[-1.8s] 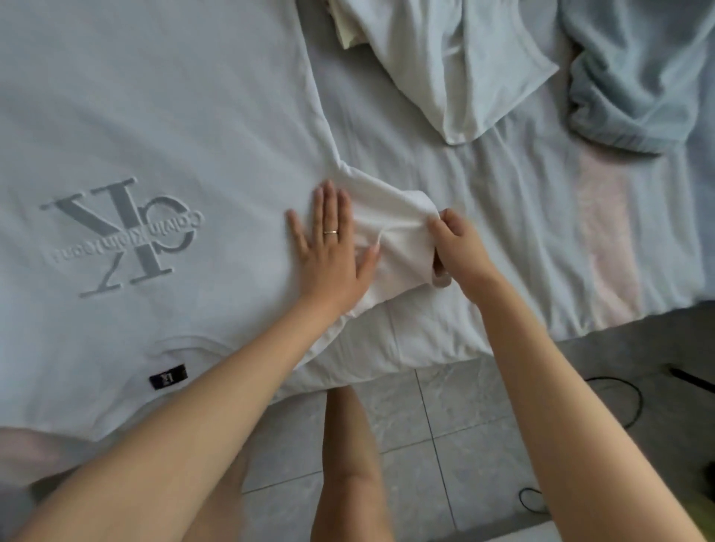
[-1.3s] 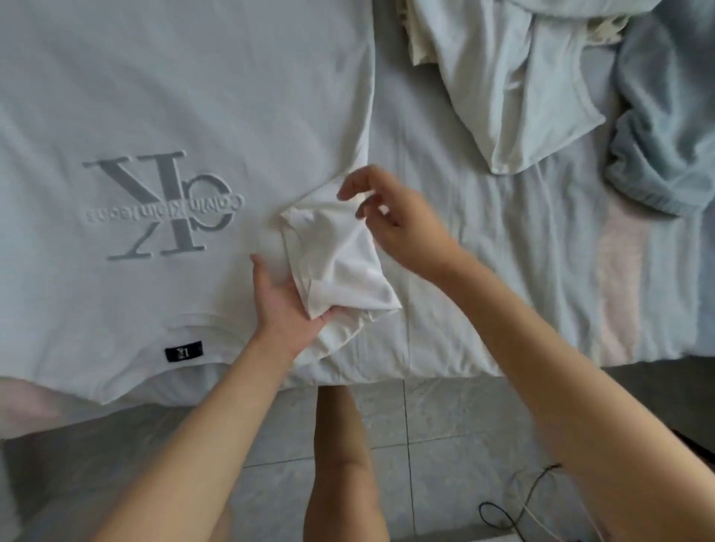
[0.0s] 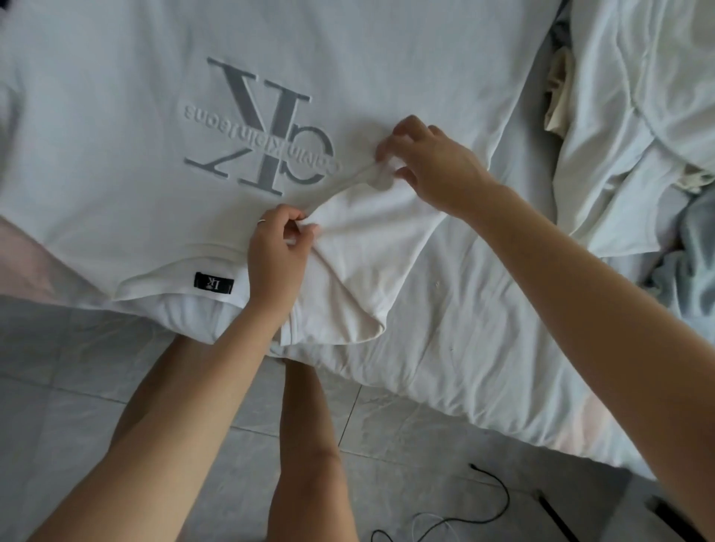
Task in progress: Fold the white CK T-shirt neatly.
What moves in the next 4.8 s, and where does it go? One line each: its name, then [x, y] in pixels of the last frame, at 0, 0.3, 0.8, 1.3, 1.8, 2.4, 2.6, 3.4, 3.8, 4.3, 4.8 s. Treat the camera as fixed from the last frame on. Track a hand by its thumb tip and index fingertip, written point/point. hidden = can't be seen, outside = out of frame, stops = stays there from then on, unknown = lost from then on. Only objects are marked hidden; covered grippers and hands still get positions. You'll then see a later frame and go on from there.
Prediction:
white CK T-shirt: [290, 84] [290, 82] [284, 89] [288, 80] [271, 43] outside outside outside outside outside outside
left hand: [311, 224]/[303, 219] [305, 217]/[293, 208] [367, 285]/[336, 200] [371, 296]/[330, 192] [162, 228]/[117, 144] outside outside outside outside outside outside
right hand: [399, 165]/[385, 148] [411, 147]/[406, 140] [393, 203]/[391, 161] [396, 184]/[422, 137] [303, 256]/[328, 215] [7, 57]/outside outside outside outside outside outside

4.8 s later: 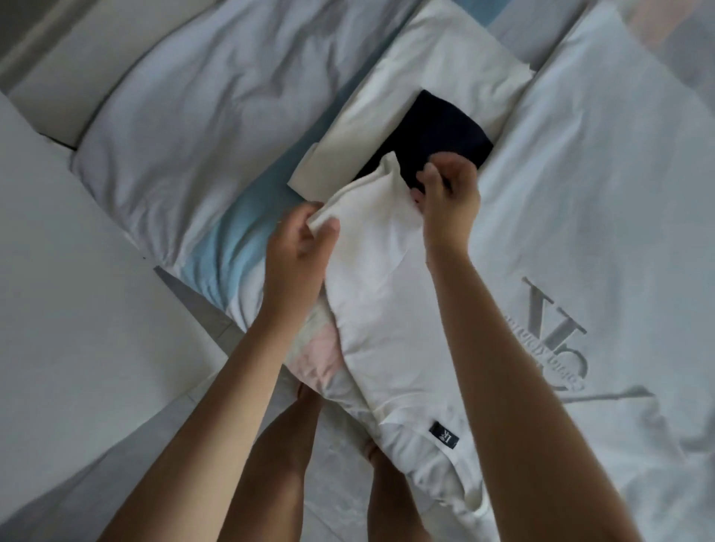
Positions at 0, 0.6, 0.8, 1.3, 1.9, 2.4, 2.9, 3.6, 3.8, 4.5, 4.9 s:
white CK T-shirt: [587, 274] [603, 296] [598, 304] [590, 311] [588, 322] [676, 359] [671, 535] [566, 351] [562, 349] stops
left hand: [343, 222]/[344, 223] [366, 350]/[378, 310] [364, 340]/[373, 320] [351, 352]/[406, 327] [369, 334]/[399, 330] [443, 382]/[424, 372] outside [542, 205]/[523, 195] [542, 199]/[522, 199] [620, 236]/[587, 227] [600, 227]/[605, 208]
right hand: [438, 181]/[437, 176] [465, 339]/[470, 327] [467, 344]/[480, 330] [540, 498]/[588, 475] [572, 511]/[551, 466] outside outside outside outside [696, 319]/outside outside

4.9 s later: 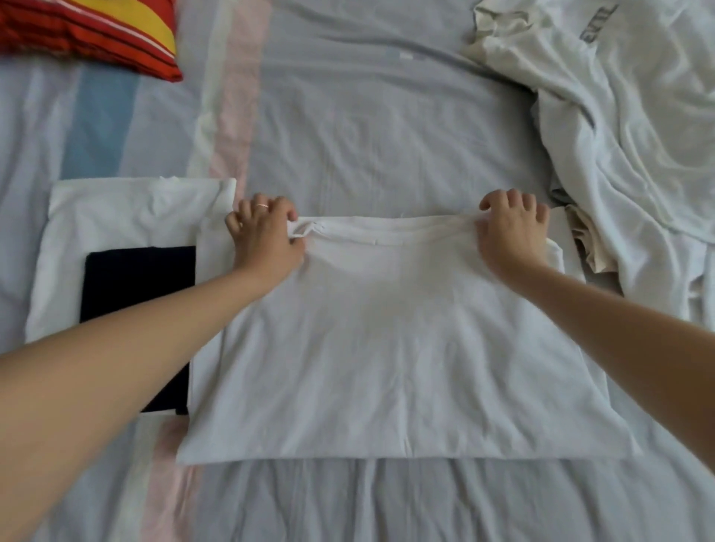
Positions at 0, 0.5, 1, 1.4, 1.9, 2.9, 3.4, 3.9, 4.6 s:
white CK T-shirt: [400, 338] [381, 316] [379, 321] [324, 314] [299, 326] [393, 529] outside [378, 375] [375, 393]
left hand: [306, 239]/[296, 224] [348, 414]/[364, 364] [232, 428]/[205, 420] [194, 439]/[179, 432] [192, 453]/[196, 470] unknown
right hand: [476, 221]/[478, 203] [553, 404]/[579, 371] [568, 392]/[586, 391] [239, 420]/[234, 399] [222, 471]/[216, 441] unknown

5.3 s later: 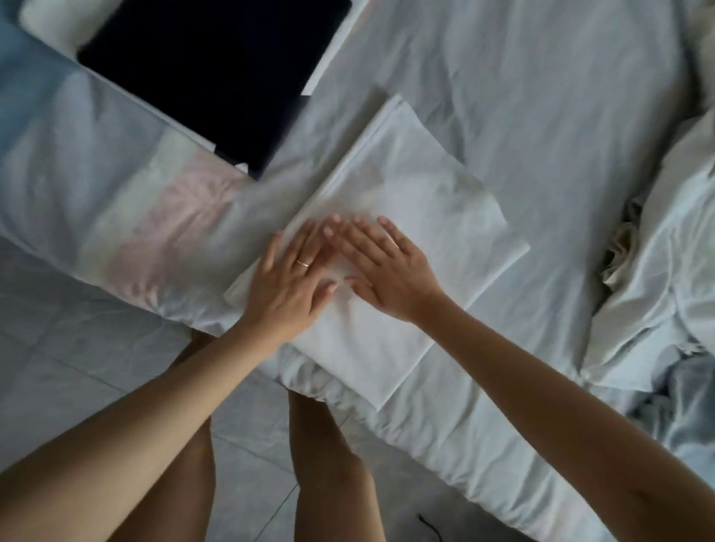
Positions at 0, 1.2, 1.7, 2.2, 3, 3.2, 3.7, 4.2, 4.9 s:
white CK T-shirt: [380, 251] [380, 251] [387, 254] [415, 13] outside outside outside outside outside
left hand: [328, 281]/[330, 235] [302, 301]/[320, 261] [285, 284]/[269, 281] outside outside outside/[41, 24] [102, 3]/[62, 16] [93, 4]/[68, 1] outside
right hand: [359, 259]/[352, 217] [353, 357]/[375, 326] [403, 357]/[407, 355] outside [255, 113]/[256, 118] [254, 121]/[254, 123] outside outside outside

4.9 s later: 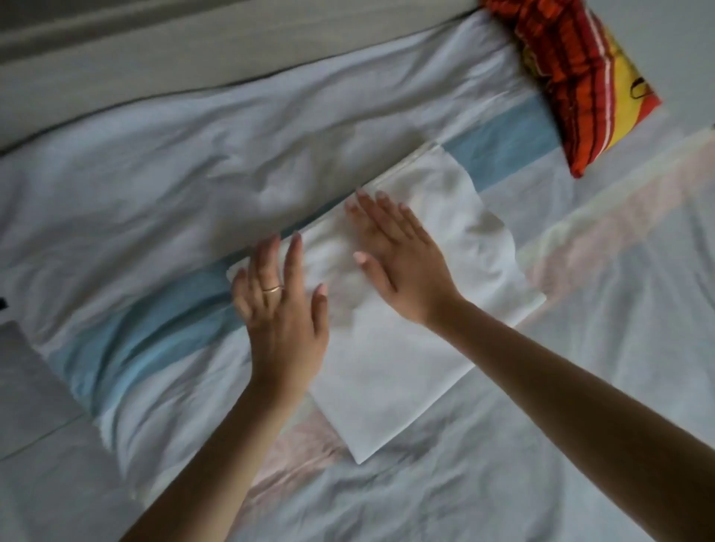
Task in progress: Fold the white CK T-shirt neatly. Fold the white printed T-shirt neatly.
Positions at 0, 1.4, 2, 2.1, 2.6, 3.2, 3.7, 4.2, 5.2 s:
left hand: [326, 282]/[297, 239] outside outside outside unknown
right hand: [362, 253]/[358, 207] outside outside outside unknown

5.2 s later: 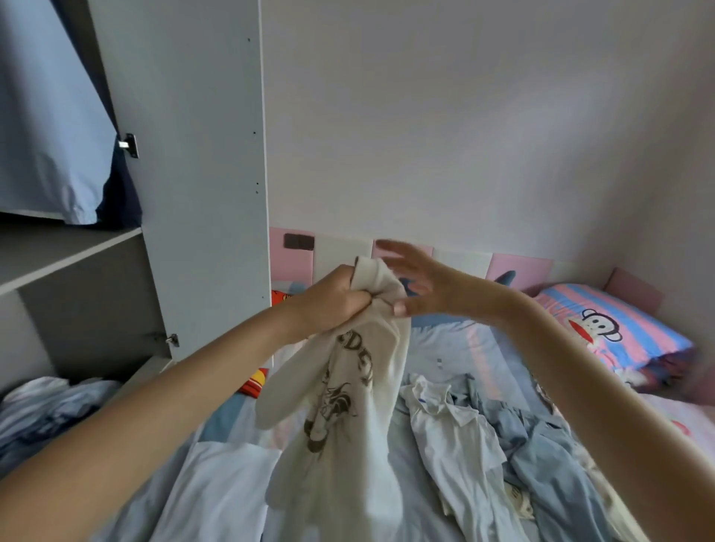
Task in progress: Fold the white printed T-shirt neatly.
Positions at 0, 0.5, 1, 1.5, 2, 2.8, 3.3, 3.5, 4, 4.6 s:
white Angel & Devil printed T-shirt: [341, 408] [361, 422] [376, 415] [377, 392] [393, 388] [362, 412] [388, 396] [382, 400] [369, 432] [387, 523]
left hand: [368, 293]/[396, 295] [351, 336]/[355, 310] [331, 342]/[329, 320] [317, 329]/[325, 314] [298, 299]/[299, 305] [320, 313]/[317, 313] [318, 298]/[297, 296] [320, 294]/[302, 295] [307, 299]/[286, 303] [304, 449]/[299, 430]
right hand: [378, 312]/[374, 252] [391, 277]/[401, 266] [440, 257]/[455, 280] [446, 276]/[481, 296] [440, 258]/[454, 274] [488, 349]/[486, 356] [506, 323]/[503, 321] [509, 324]/[510, 321] [489, 323]/[489, 342] [518, 519]/[517, 495]

